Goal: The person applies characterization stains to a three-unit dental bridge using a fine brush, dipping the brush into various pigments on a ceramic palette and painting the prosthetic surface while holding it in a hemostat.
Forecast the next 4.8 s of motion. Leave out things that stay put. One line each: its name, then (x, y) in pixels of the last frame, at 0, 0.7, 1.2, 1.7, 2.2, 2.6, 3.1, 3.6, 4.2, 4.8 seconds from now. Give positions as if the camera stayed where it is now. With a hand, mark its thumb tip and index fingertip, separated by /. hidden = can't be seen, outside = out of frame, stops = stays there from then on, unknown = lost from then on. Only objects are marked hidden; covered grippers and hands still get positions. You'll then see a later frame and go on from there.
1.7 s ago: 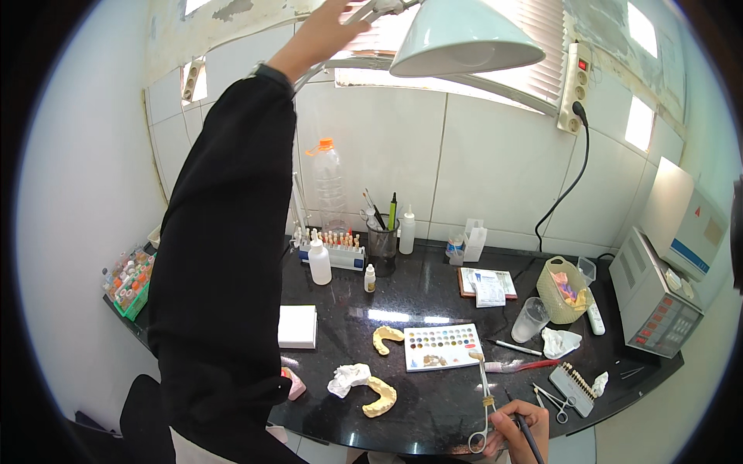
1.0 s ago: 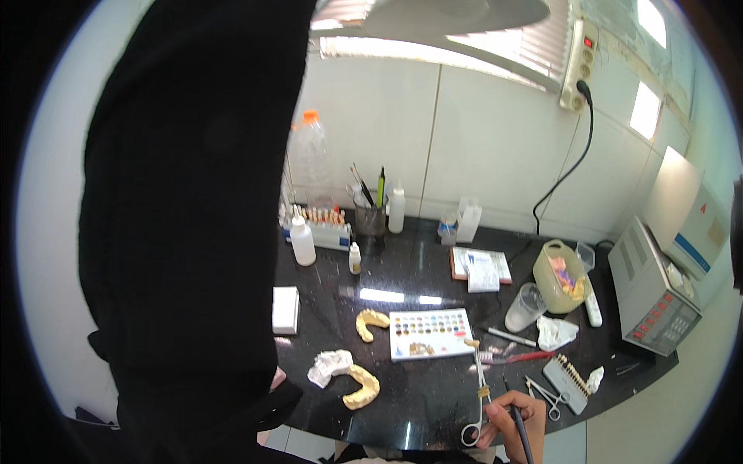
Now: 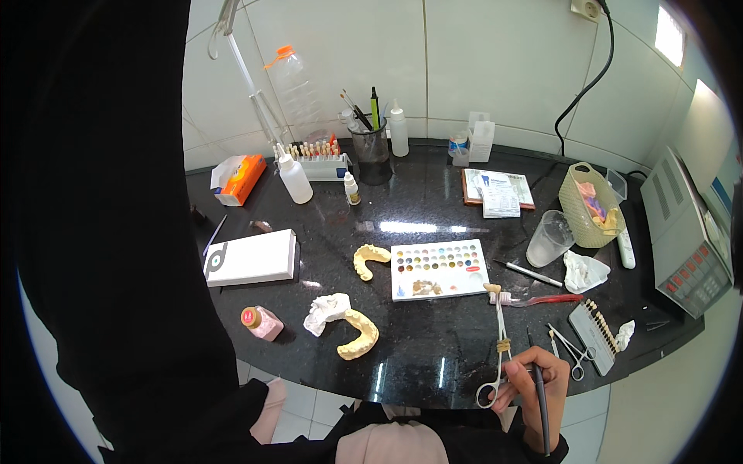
white articulated desk lamp: (238, 60) hidden hidden (245, 102) stops
hemostat clamping a dental bridge: (503, 345) (507, 346) (499, 354) (507, 371) (525, 403) (531, 397) (528, 399) (528, 399) (529, 397) (532, 388)
fine black-handled brush: (540, 391) (546, 392) (538, 394) (540, 398) (550, 426) (587, 408) (566, 397) (566, 394) (588, 369) (571, 370)
single tooth shade tab: (554, 345) (554, 345) (554, 345) (554, 345) (554, 345) (554, 345) (541, 363) (541, 366) stops
right hand: (513, 360)/(509, 373) (515, 363)/(508, 369) (508, 372)/(502, 375) (514, 385)/(508, 387) (523, 421)/(523, 417) (573, 389)/(575, 377) (547, 396)/(544, 383) (550, 398)/(541, 391) (604, 370)/(594, 366) (565, 378)/(572, 364)

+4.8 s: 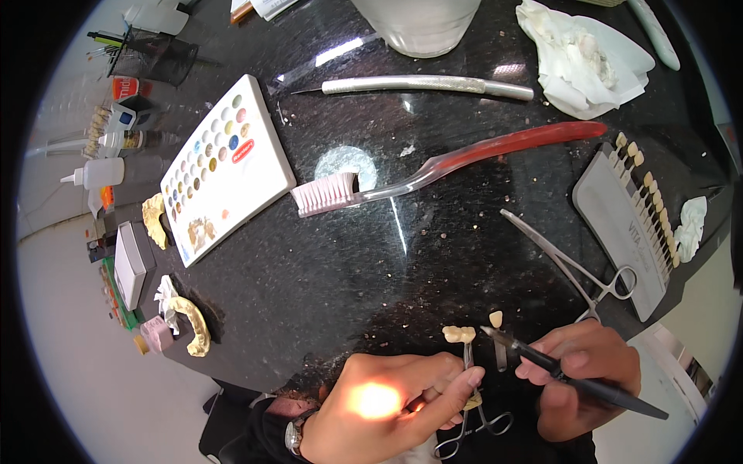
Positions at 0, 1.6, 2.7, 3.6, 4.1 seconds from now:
fine black-handled brush: (569, 375) (562, 388) (565, 397) (560, 395) (554, 400)
right hand: (547, 395)/(575, 355) (521, 397)/(561, 352) (519, 406)/(547, 365) (515, 407)/(541, 365) (506, 404)/(534, 377)

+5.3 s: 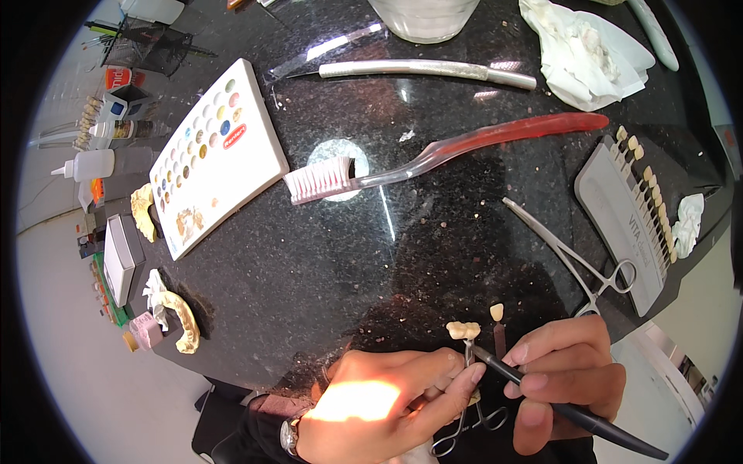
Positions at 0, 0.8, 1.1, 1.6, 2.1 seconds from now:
fine black-handled brush: (557, 405) (550, 408) (549, 416) (544, 414) (553, 414)
right hand: (506, 407)/(536, 378) (501, 410)/(535, 382) (498, 415)/(531, 388) (493, 412)/(527, 385) (509, 423)/(532, 386)

